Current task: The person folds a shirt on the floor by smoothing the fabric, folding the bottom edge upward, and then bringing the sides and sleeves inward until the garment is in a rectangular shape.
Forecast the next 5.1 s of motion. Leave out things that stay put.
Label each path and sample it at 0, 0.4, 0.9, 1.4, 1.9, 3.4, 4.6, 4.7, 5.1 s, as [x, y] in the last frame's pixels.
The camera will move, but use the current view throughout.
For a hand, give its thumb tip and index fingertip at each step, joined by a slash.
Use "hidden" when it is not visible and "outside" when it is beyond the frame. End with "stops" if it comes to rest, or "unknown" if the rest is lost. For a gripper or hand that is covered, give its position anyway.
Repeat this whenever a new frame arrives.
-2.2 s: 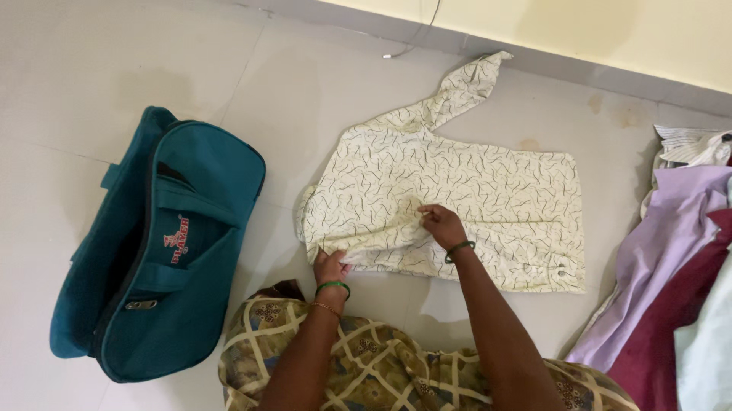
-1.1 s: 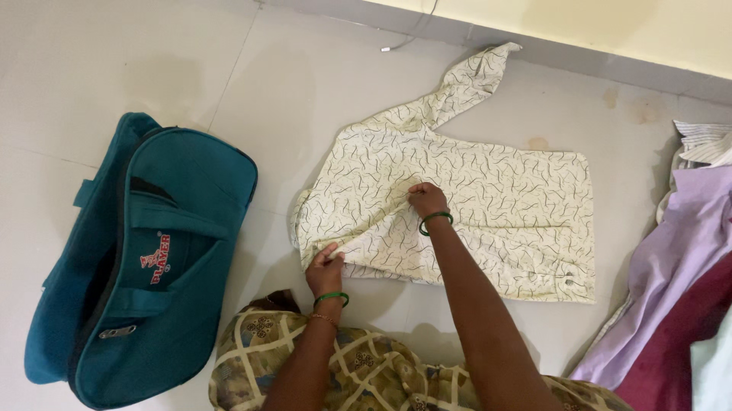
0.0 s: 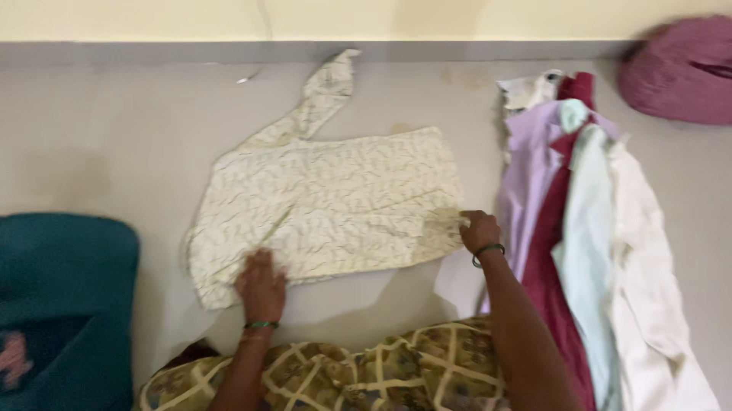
cream shirt with black squiggle pattern: [326, 211] [336, 211] [340, 220] [346, 217] [337, 220] [341, 214] stops
left hand: [283, 271]/[268, 250] [307, 288]/[308, 265] [299, 288]/[307, 275] [293, 262]/[287, 245] [283, 243]/[276, 240] [415, 263]/[422, 241] [399, 242]/[394, 227] [408, 241]/[403, 221] [406, 254]/[399, 227]
right hand: [454, 228]/[454, 215] [463, 235]/[480, 227] [472, 260]/[476, 256] [461, 241]/[455, 228] [454, 233]/[456, 227] [447, 240]/[435, 232] [432, 236]/[429, 233] stops

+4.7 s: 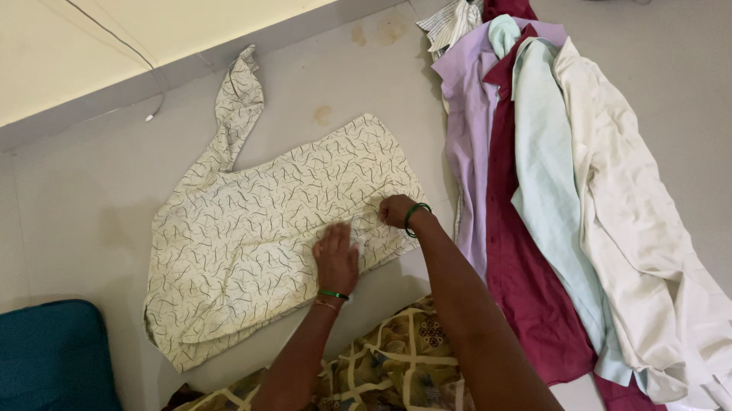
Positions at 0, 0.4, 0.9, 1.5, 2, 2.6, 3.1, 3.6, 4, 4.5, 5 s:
left hand: [355, 242]/[347, 222] [361, 254]/[348, 227] [285, 279]/[267, 256] [354, 259]/[338, 233] [328, 277]/[315, 251] [258, 288]/[236, 268] [207, 335]/[213, 335] [210, 340]/[216, 341] [210, 327]/[223, 323] [206, 337]/[206, 335] [214, 332]/[195, 336]
right hand: [390, 221]/[386, 222] [387, 221]/[385, 222] [389, 222]/[387, 221] [398, 193]/[398, 191] [381, 209]/[390, 182] stops

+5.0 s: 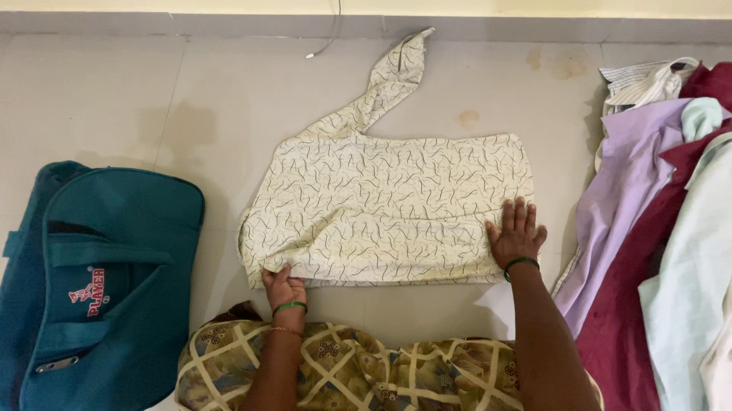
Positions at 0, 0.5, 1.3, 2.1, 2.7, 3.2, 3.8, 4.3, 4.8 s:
cream shirt with black squiggle pattern: [388, 208] [389, 209] [386, 212] [392, 213] [387, 216] [368, 210] [367, 212] [383, 215] [393, 210]
left hand: [289, 265]/[270, 260] [288, 267]/[251, 261] [293, 268]/[260, 259] [302, 270]/[292, 255] [293, 240]/[290, 235] [283, 228]/[277, 219] [330, 223]/[344, 217] [285, 230]/[317, 224] [304, 249]/[305, 250]
right hand: [489, 224]/[509, 202] [490, 226]/[510, 204] [494, 227]/[514, 206] [521, 260]/[517, 253] [465, 92]/[464, 82] [384, 1]/outside [366, 129]/[356, 129] [519, 331]/[507, 318] [546, 290]/[542, 291]

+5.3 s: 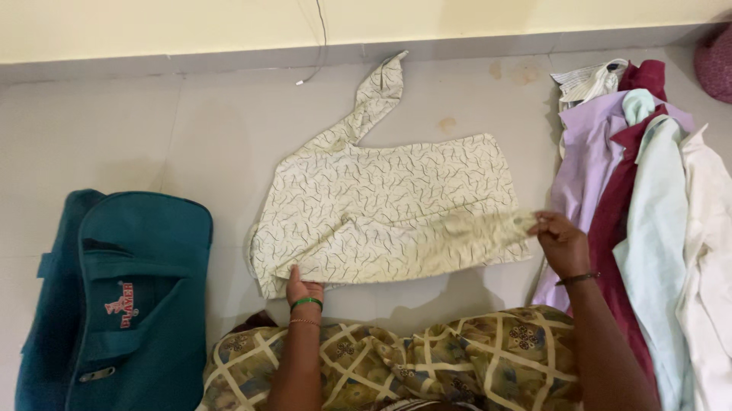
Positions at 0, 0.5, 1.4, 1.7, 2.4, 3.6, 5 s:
left hand: [292, 264]/[299, 262] [298, 270]/[302, 267] [285, 276]/[289, 284] [289, 279]/[291, 279] [282, 280]/[261, 286] [309, 282]/[309, 255] [301, 275]/[308, 266]
right hand: [539, 230]/[533, 232] [533, 242]/[523, 239] [334, 214]/[344, 212] [347, 215]/[352, 213] [351, 199]/[353, 194] [525, 235]/[531, 238] [523, 239]/[536, 248]

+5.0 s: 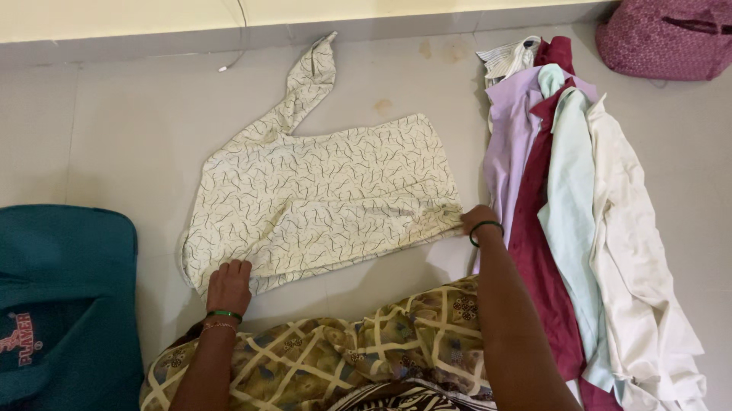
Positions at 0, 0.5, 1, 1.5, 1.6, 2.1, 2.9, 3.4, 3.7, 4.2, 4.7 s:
left hand: [240, 280]/[247, 269] [242, 282]/[250, 269] [240, 280]/[249, 271] [304, 249]/[311, 236] [328, 245]/[329, 226] [281, 241]/[274, 216] [275, 271]/[254, 238] [277, 270]/[255, 234] [269, 262]/[255, 233] [273, 263]/[257, 234] [292, 240]/[277, 215]
right hand: [460, 216]/[472, 223] [455, 216]/[455, 214] [466, 218]/[466, 217] [382, 214]/[379, 208] [361, 231]/[357, 216] [353, 242]/[350, 211] [353, 242]/[351, 211] [318, 232]/[320, 203] [287, 259]/[284, 226] [343, 228]/[357, 197] [333, 246]/[345, 209]

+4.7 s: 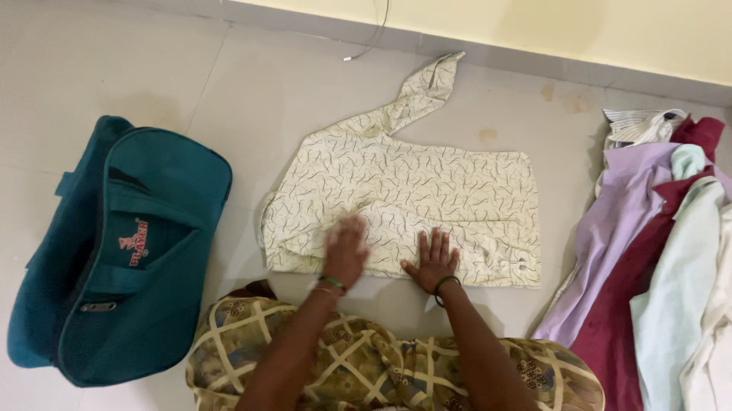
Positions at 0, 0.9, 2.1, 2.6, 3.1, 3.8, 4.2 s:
left hand: [369, 246]/[363, 218] [292, 252]/[291, 256] [294, 246]/[289, 247] [380, 337]/[370, 336] [389, 374]/[379, 371] [390, 369]/[372, 368] [373, 353]/[360, 361]
right hand: [402, 264]/[424, 233] [401, 265]/[423, 232] [433, 295]/[444, 268] [434, 374]/[445, 370] outside/[447, 400] [447, 404]/[459, 401] [445, 313]/[454, 321]

